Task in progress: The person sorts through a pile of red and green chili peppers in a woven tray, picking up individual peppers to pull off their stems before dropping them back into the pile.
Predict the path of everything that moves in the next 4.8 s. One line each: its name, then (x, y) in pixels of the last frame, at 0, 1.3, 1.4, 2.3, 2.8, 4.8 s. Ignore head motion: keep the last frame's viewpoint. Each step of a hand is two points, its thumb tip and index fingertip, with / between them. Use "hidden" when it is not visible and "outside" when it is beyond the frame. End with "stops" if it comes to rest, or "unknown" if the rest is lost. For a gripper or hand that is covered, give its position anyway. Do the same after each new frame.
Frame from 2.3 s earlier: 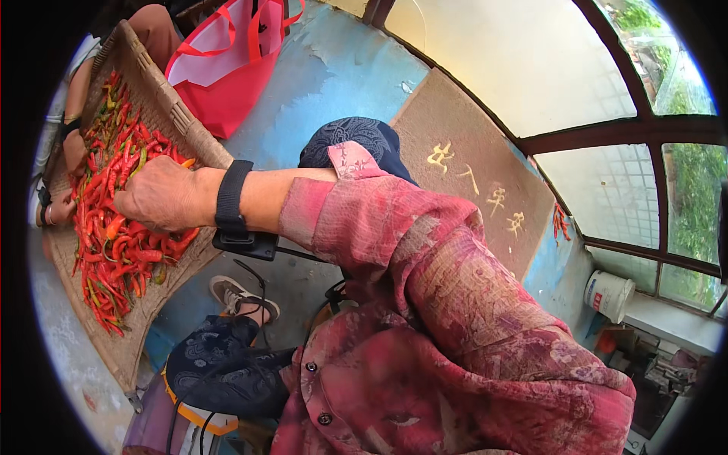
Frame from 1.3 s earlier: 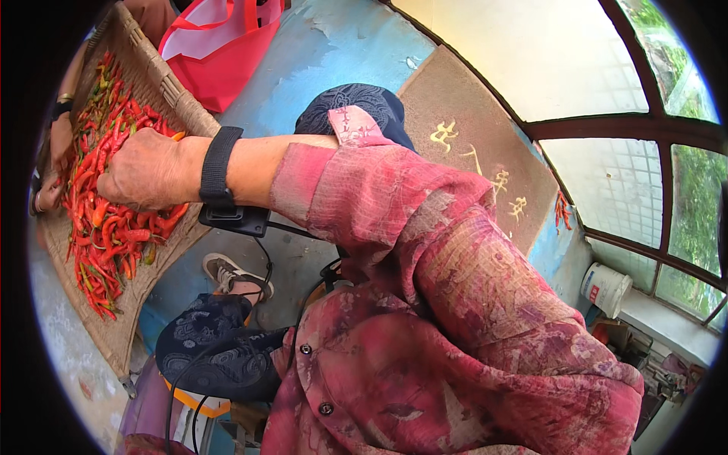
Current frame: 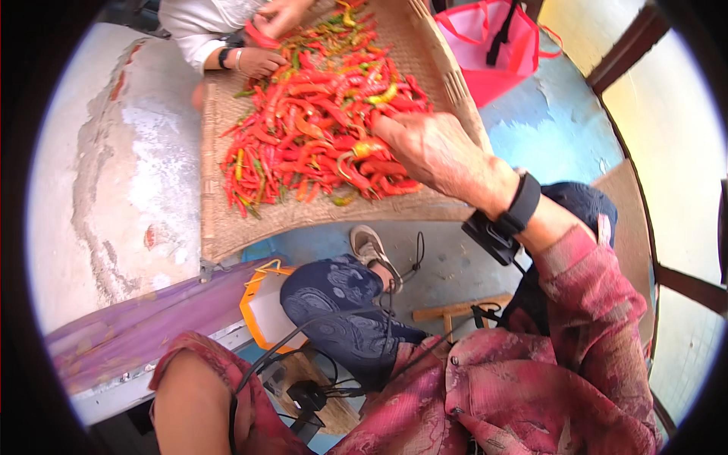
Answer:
red chili pepper: (381, 115) (355, 168) (333, 162) hidden hidden hidden
left hand: outside (327, 154)/(338, 158) (284, 156)/(296, 155) (180, 80)/(196, 62) (218, 101)/(233, 93) (383, 152)/(379, 158)
right hand: (388, 151)/(394, 138) (370, 172)/(390, 195) (370, 168)/(389, 191) (387, 106)/(394, 125) (373, 134)/(386, 137) (392, 100)/(386, 111)

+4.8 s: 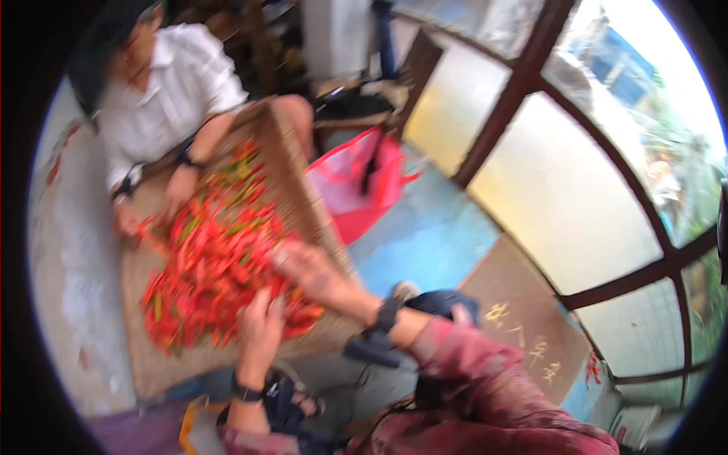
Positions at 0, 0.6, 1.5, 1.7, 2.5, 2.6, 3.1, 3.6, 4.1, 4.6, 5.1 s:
red chili pepper: hidden hidden hidden (235, 265) (266, 285) (251, 280) hidden hidden hidden hidden hidden
red chili pepper: hidden hidden hidden hidden hidden hidden hidden (249, 274) (269, 272) hidden hidden
left hand: (279, 299)/(276, 304) (268, 279)/(274, 275) (244, 284)/(243, 278) (219, 270)/(220, 263) (256, 276)/(265, 273) (217, 264)/(225, 262) (267, 309)/(259, 297) (239, 273)/(230, 262) (268, 276)/(262, 255) (258, 268)/(241, 238) (243, 268)/(246, 249)
right hand: (279, 260)/(276, 266) (277, 283)/(279, 283) (288, 270)/(292, 280) (280, 279)/(281, 293) (274, 290)/(284, 305) (277, 286)/(284, 303) (289, 261)/(292, 275) (286, 271)/(292, 281) (276, 279)/(268, 260) (275, 268)/(281, 259) (284, 263)/(286, 256)

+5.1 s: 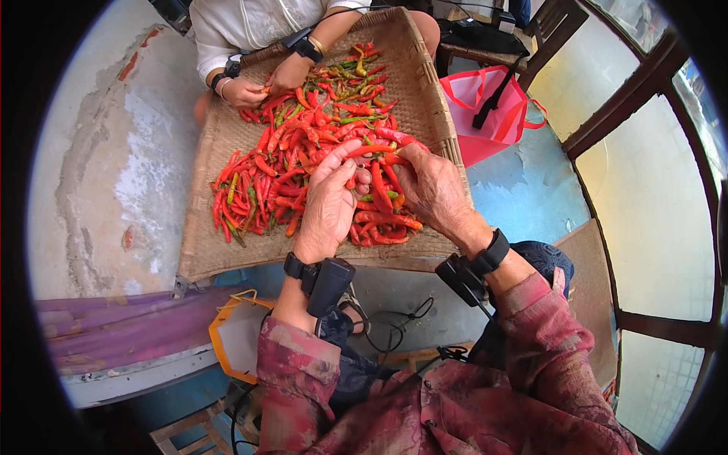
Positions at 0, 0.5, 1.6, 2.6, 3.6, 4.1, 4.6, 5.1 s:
long red chili pepper: (369, 150) (385, 163) hidden hidden hidden hidden hidden hidden
red chili pepper: hidden hidden hidden hidden (345, 163) (402, 163) (375, 191) hidden
left hand: (352, 160)/(358, 143) (364, 169)/(361, 156) (368, 193)/(361, 181) (379, 183)/(383, 183) (353, 170)/(351, 161) (391, 208)/(402, 197) (371, 181)/(381, 188) (310, 164)/(309, 157)
right hand: (400, 167)/(403, 161) (434, 139)/(423, 155) (388, 199)/(396, 210) (383, 190)/(383, 206) (415, 164)/(416, 181) (394, 162)/(393, 174) (378, 195)/(383, 206) (392, 199)/(398, 206)

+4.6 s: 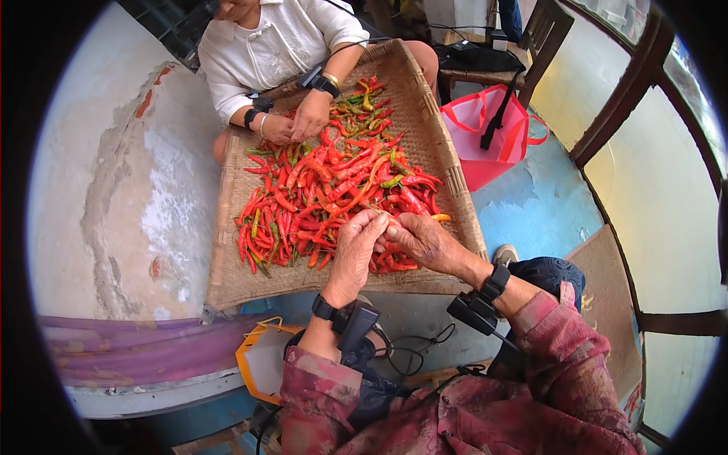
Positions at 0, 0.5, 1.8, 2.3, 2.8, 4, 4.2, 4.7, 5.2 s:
orange chili pepper: (440, 217) hidden (426, 219) (352, 163) hidden hidden hidden hidden hidden
green chili pepper: hidden hidden hidden hidden hidden hidden hidden (402, 198) (369, 209)
left hand: (382, 213)/(392, 219) (325, 200)/(324, 193) (424, 230)/(418, 218) (364, 174)/(366, 170) (403, 209)/(404, 197) (371, 213)/(373, 198) (366, 199)/(366, 191) (420, 241)/(416, 238) (337, 193)/(346, 196)
right hand: (389, 226)/(395, 235) (403, 228)/(409, 235) (427, 180)/(432, 186) (424, 199)/(423, 209) (415, 185)/(402, 204) (417, 196)/(417, 215) (417, 193)/(416, 211) (408, 196)/(401, 206) (395, 221)/(399, 247)

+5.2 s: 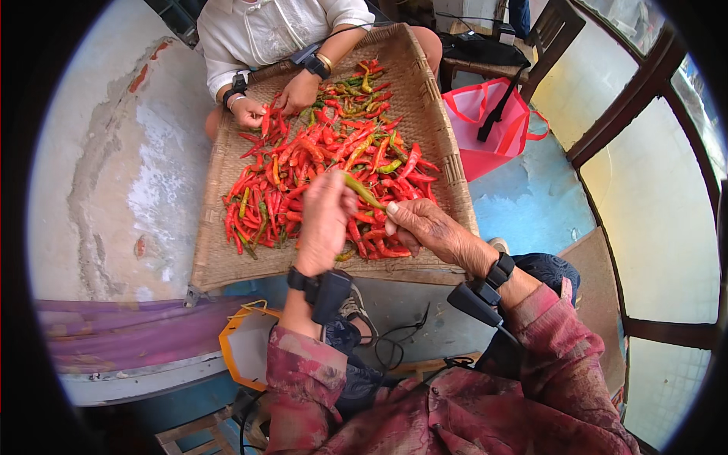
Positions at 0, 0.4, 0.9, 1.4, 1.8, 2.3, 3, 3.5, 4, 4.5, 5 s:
red chili pepper: hidden hidden (375, 177) (383, 202) hidden hidden hidden hidden hidden hidden hidden
red chili pepper: hidden hidden hidden hidden hidden (391, 189) (366, 203) hidden hidden hidden hidden
red chili pepper: hidden hidden hidden hidden hidden hidden hidden hidden (393, 192) (377, 218) hidden
left hand: (331, 173)/(340, 177) (340, 183)/(341, 169) (371, 178)/(369, 170) (362, 190)/(369, 187) (293, 180)/(297, 173) (375, 200)/(377, 193) (334, 185)/(336, 185) (367, 223)/(372, 215) (387, 213)/(387, 210) (369, 210)/(368, 207) (319, 167)/(316, 160)
right hand: (390, 205)/(392, 232) (403, 198)/(407, 220) (413, 195)/(415, 201) (389, 215)/(398, 215) (406, 195)/(413, 205) (407, 198)/(409, 191) (392, 223)/(402, 220) (403, 196)/(413, 201) (398, 193)/(401, 197) (377, 228)/(385, 229) (390, 235)/(395, 233)

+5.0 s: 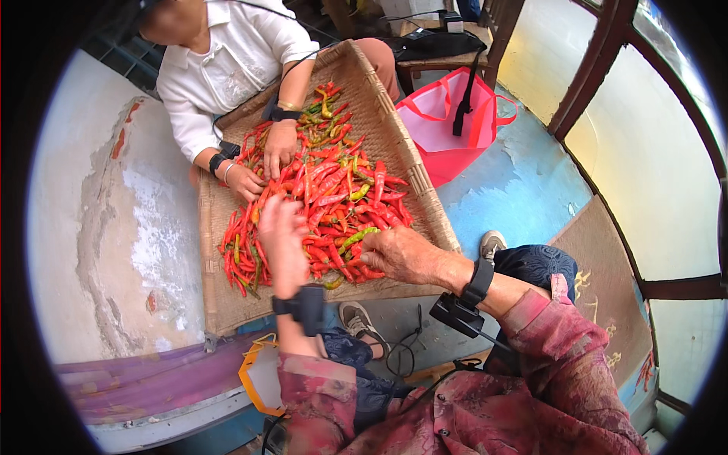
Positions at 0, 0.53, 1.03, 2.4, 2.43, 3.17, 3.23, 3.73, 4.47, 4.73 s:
red chili pepper: (379, 182) (370, 163) (369, 189) hidden hidden hidden hidden hidden hidden hidden
red chili pepper: hidden hidden hidden (353, 203) (352, 203) (341, 224) (343, 226) (364, 224) hidden hidden
left hand: (287, 206)/(285, 199) (364, 185)/(355, 180) (354, 218)/(361, 221) (353, 214)/(348, 207) (352, 213)/(347, 208) (349, 246)/(351, 227) (354, 249)/(352, 225) (371, 262)/(370, 245) (332, 236)/(330, 222) (364, 235)/(362, 221)
right hand: (364, 259)/(371, 255) (384, 232)/(394, 232) (371, 193)/(373, 211) (372, 285)/(374, 279) (371, 279)/(373, 273) (356, 243)/(361, 235) (356, 241)/(361, 233) (360, 231)/(362, 226) (388, 175)/(388, 189) (385, 178)/(387, 192)

